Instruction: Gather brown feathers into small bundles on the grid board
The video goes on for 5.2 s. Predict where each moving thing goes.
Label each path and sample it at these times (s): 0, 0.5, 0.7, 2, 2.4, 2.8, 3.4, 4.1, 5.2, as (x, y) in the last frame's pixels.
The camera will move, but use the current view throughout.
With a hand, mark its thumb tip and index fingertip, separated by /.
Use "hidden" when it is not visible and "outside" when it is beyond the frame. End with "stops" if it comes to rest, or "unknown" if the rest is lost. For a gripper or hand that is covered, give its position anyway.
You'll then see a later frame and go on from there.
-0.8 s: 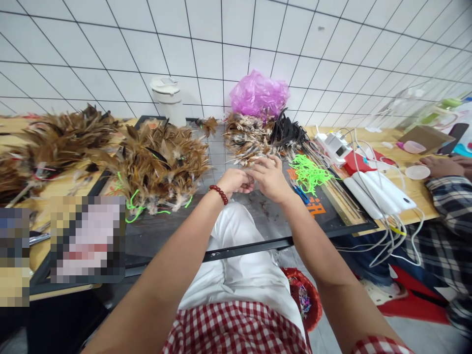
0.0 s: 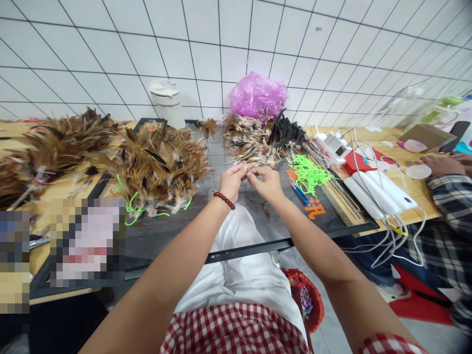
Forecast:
left hand: (251, 164)/(250, 166) (253, 165)/(249, 174) (252, 165)/(251, 172) (261, 171)/(259, 176) (257, 173)/(258, 177) (245, 163)/(246, 166) (258, 169)/(256, 173) (262, 173)/(260, 177) (241, 166)/(244, 169)
right hand: (249, 173)/(247, 177) (256, 170)/(245, 161) (258, 168)/(249, 157) (255, 165)/(255, 170) (260, 161)/(263, 169) (265, 161)/(268, 165) (264, 159)/(263, 161) (256, 167)/(256, 171) (246, 139)/(246, 141)

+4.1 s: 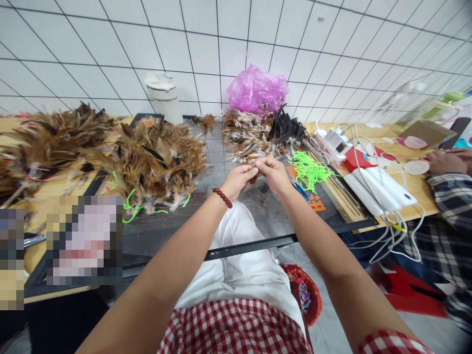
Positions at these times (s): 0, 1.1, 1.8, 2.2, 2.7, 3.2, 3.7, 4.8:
small bundle of brown feathers: (254, 176) (239, 166) (235, 166) (245, 166) (247, 176) (248, 176) (235, 171) (249, 173)
left hand: (261, 169)/(259, 173) (240, 162)/(243, 165) (234, 156)/(234, 160) (247, 161)/(246, 167) (248, 168)/(251, 168) (253, 169)/(253, 172) (234, 160)/(236, 162) (252, 171)/(254, 172)
right hand: (255, 163)/(255, 167) (244, 135)/(245, 137) (243, 172)/(242, 172) (248, 160)/(248, 163) (249, 165)/(250, 163) (251, 163)/(249, 163) (268, 166)/(264, 165) (255, 169)/(250, 163)

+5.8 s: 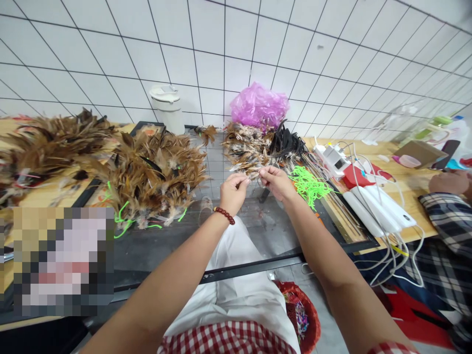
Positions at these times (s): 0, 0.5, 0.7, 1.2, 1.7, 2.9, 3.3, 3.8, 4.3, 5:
right hand: (260, 172)/(261, 175) (251, 178)/(252, 180) (253, 177)/(254, 178) (252, 178)/(253, 180) (252, 178)/(252, 180) (273, 179)/(264, 174) (280, 178)/(274, 175) (280, 179)/(272, 177) (271, 181)/(273, 183) (268, 169)/(269, 172)

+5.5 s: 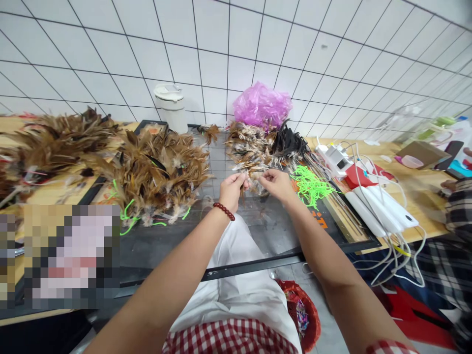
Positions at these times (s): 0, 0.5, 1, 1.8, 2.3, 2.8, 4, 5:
left hand: (247, 172)/(248, 178) (247, 173)/(246, 175) (251, 175)/(250, 177) (249, 173)/(248, 178) (246, 171)/(246, 176) (249, 167)/(248, 171) (258, 174)/(254, 181) unknown
right hand: (259, 178)/(262, 181) (253, 178)/(255, 182) (247, 182)/(252, 185) (266, 173)/(263, 173) (262, 192)/(259, 195) (255, 169)/(261, 166) (255, 175)/(250, 172) (254, 175)/(254, 176)

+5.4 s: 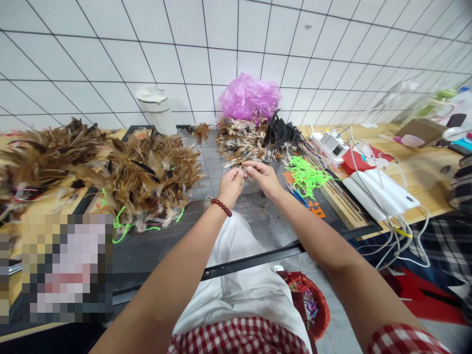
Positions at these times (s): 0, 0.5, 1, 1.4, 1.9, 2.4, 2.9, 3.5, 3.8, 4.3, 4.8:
small bundle of brown feathers: (242, 174) (245, 174) (233, 172) (243, 181) (247, 179) (243, 175) (244, 180) (232, 176) (233, 176) (235, 176) (239, 178)
left hand: (248, 170)/(245, 177) (249, 170)/(247, 178) (237, 164)/(235, 167) (248, 169)/(248, 174) (252, 174)/(250, 178) (247, 171)/(245, 174) (251, 173)/(249, 179) (236, 166)/(237, 168) (234, 164)/(235, 167) (239, 165)/(239, 169) (244, 167)/(242, 171)
right hand: (247, 168)/(243, 166) (256, 160)/(257, 166) (263, 157)/(264, 164) (246, 171)/(247, 175) (247, 171)/(247, 173) (247, 172)/(239, 164) (247, 171)/(249, 174) (249, 174)/(248, 174) (249, 177)/(250, 178) (243, 173)/(245, 173) (246, 170)/(247, 173)

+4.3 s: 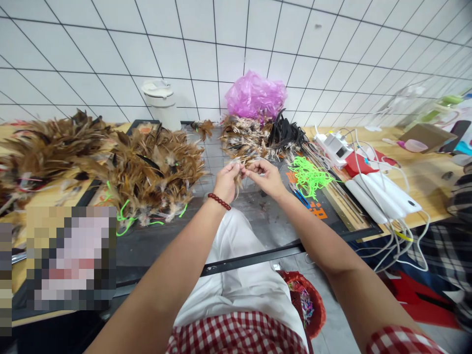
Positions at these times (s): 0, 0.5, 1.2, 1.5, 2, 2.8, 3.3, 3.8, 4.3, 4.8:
small bundle of brown feathers: (239, 174) (243, 176) (240, 177) (240, 177) (242, 177) (239, 175) (244, 175) (245, 178) (248, 179) (228, 170)
left hand: (244, 163)/(243, 167) (248, 166)/(247, 169) (246, 165)/(247, 170) (245, 165)/(246, 169) (248, 167)/(248, 168) (242, 163)/(242, 166) (247, 166)/(247, 167) (249, 166)/(248, 168) (258, 172)/(255, 179) (230, 157)/(231, 163)
right hand: (247, 171)/(249, 171) (251, 168)/(251, 172) (261, 176)/(256, 175) (261, 177)/(260, 179) (252, 166)/(255, 173) (256, 203)/(253, 199) (249, 169)/(256, 166) (247, 169)/(251, 166) (251, 167)/(254, 172) (261, 177)/(251, 179)

